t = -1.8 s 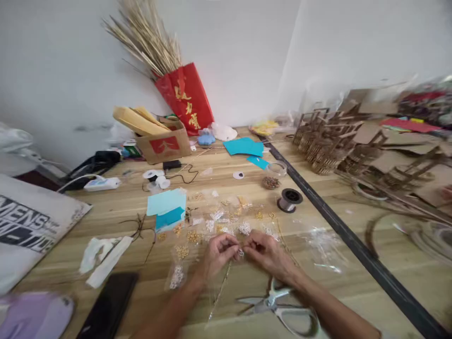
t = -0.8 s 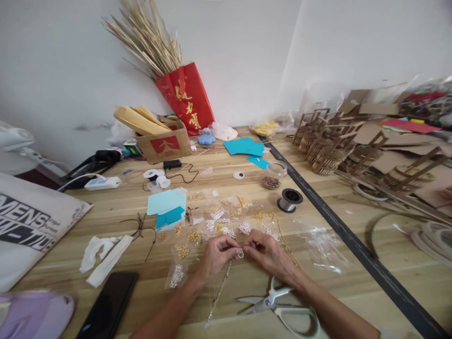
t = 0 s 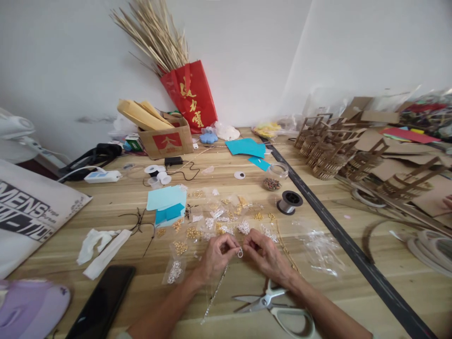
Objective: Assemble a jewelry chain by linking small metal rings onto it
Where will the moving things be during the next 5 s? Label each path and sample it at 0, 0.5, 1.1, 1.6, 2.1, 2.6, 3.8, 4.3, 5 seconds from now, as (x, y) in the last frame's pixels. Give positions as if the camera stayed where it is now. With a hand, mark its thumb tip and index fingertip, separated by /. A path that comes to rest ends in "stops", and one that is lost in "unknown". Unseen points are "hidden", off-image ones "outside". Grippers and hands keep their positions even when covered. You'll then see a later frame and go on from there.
left hand: (242, 248)/(236, 255) (242, 248)/(236, 254) (241, 247)/(234, 250) (242, 250)/(234, 255) (243, 253)/(236, 256) (242, 251)/(238, 243) (246, 256)/(244, 238) (242, 245)/(238, 248) (242, 248)/(236, 250)
right hand: (244, 244)/(248, 253) (245, 244)/(248, 251) (247, 241)/(248, 245) (248, 242)/(250, 249) (247, 240)/(248, 246) (246, 241)/(244, 226) (242, 247)/(238, 246) (243, 243)/(241, 240) (244, 242)/(242, 241)

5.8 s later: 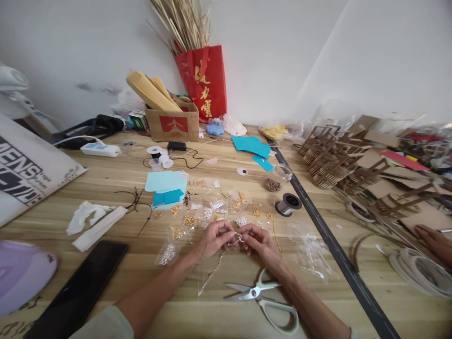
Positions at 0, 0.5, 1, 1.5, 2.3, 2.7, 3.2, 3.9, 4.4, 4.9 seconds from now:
white-handled scissors: (262, 295) (262, 295) (262, 295) (262, 295) (262, 295) (262, 295) (262, 295) (262, 295) (260, 295) (277, 284)
left hand: (239, 233)/(233, 236) (240, 233)/(234, 236) (239, 232)/(233, 237) (238, 233)/(238, 236) (234, 225)/(236, 233) (242, 241)/(237, 239) (241, 239)/(236, 241) (239, 235)/(233, 239) (236, 233)/(232, 236) (233, 231)/(231, 236)
right hand: (242, 235)/(238, 234) (241, 235)/(238, 240) (239, 237)/(240, 243) (241, 236)/(240, 241) (242, 236)/(241, 241) (240, 238)/(239, 241) (241, 236)/(241, 241) (253, 236)/(252, 237) (280, 303)/(252, 285) (289, 298)/(266, 278)

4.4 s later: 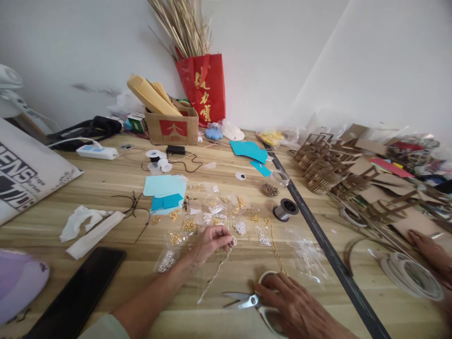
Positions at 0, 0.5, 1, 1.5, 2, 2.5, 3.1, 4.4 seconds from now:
white-handled scissors: (260, 301) (276, 290) (261, 263) (254, 258) (251, 252) (251, 251) (252, 252) (255, 278)
right hand: (280, 309)/(252, 292) (287, 304)/(265, 284) (261, 283)/(255, 250) (257, 269)/(248, 247) (255, 259)/(244, 241) (255, 256)/(245, 239) (256, 256)/(245, 240) (258, 276)/(246, 280)

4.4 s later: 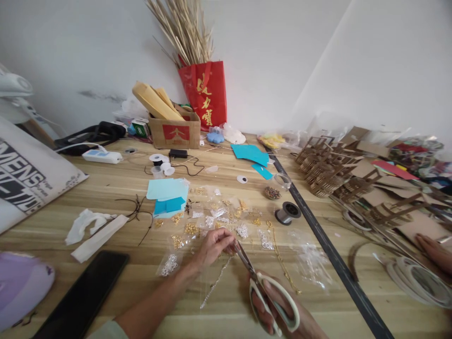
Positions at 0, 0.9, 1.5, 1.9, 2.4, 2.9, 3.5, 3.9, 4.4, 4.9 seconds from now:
thin beaded chain with ring clasp: (220, 275) (221, 276) (221, 276) (222, 271) (224, 271) (226, 271) (232, 273) (239, 277) (249, 278) (251, 277)
white-handled scissors: (258, 282) (252, 273) (252, 273) (270, 277) (279, 283) (281, 289) stops
left hand: (238, 237)/(236, 244) (240, 240)/(233, 243) (240, 240)/(233, 244) (238, 236)/(232, 241) (238, 236)/(235, 244) (244, 241)/(238, 249) (251, 251)/(244, 259) (256, 256)/(250, 265) (267, 246)/(258, 254) (269, 239)/(263, 247)
right hand: (261, 281)/(250, 285) (253, 270)/(242, 272) (251, 271)/(248, 282) (265, 282)/(261, 265) (283, 296)/(274, 271) (241, 249)/(242, 252) (248, 243)/(234, 232) (244, 243)/(232, 224) (260, 236)/(244, 225) (263, 235)/(249, 217)

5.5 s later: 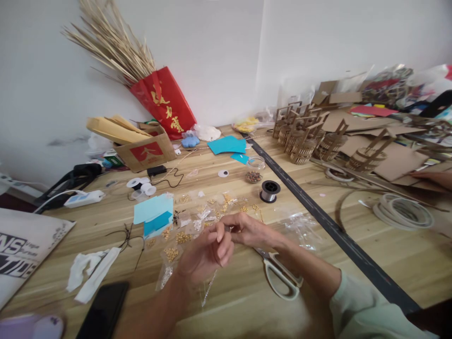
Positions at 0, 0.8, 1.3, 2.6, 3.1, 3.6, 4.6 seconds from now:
thin beaded chain with ring clasp: (214, 275) (216, 265) (225, 250) (215, 266) (209, 267) (209, 266) (202, 255)
left hand: (220, 234)/(218, 243) (209, 230)/(211, 226) (224, 258)/(225, 263) (217, 264)/(218, 263) (212, 264)/(214, 263) (214, 265)/(213, 264) (199, 257)/(200, 257)
right hand: (225, 238)/(216, 241) (234, 212)/(236, 217) (246, 210)/(241, 215) (232, 243)/(229, 248) (239, 238)/(241, 244) (230, 242)/(229, 243) (236, 235)/(235, 239)

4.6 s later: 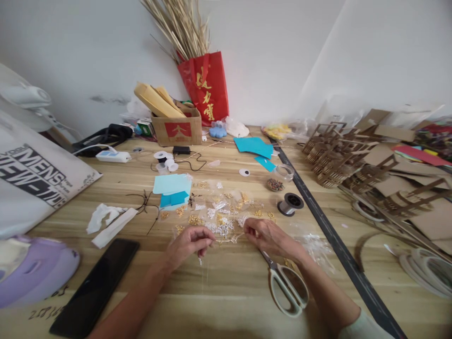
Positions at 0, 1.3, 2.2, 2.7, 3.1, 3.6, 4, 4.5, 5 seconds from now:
thin beaded chain with ring clasp: (214, 241) (218, 256) (220, 261) (236, 251) (238, 249) (241, 246) stops
left hand: (214, 243)/(213, 243) (215, 261)/(220, 258) (212, 277)/(215, 280) (236, 251)/(235, 259) (241, 248)/(239, 256) (242, 249)/(241, 252) (240, 247)/(243, 247) (241, 246)/(243, 248) (242, 246)/(239, 248)
right hand: (249, 234)/(249, 238) (251, 260)/(249, 261) (254, 262)/(251, 263) (251, 259)/(249, 260) (250, 262)/(250, 263) (249, 261)/(250, 266) (249, 260)/(251, 267) (251, 256)/(251, 262) (251, 250)/(249, 253)

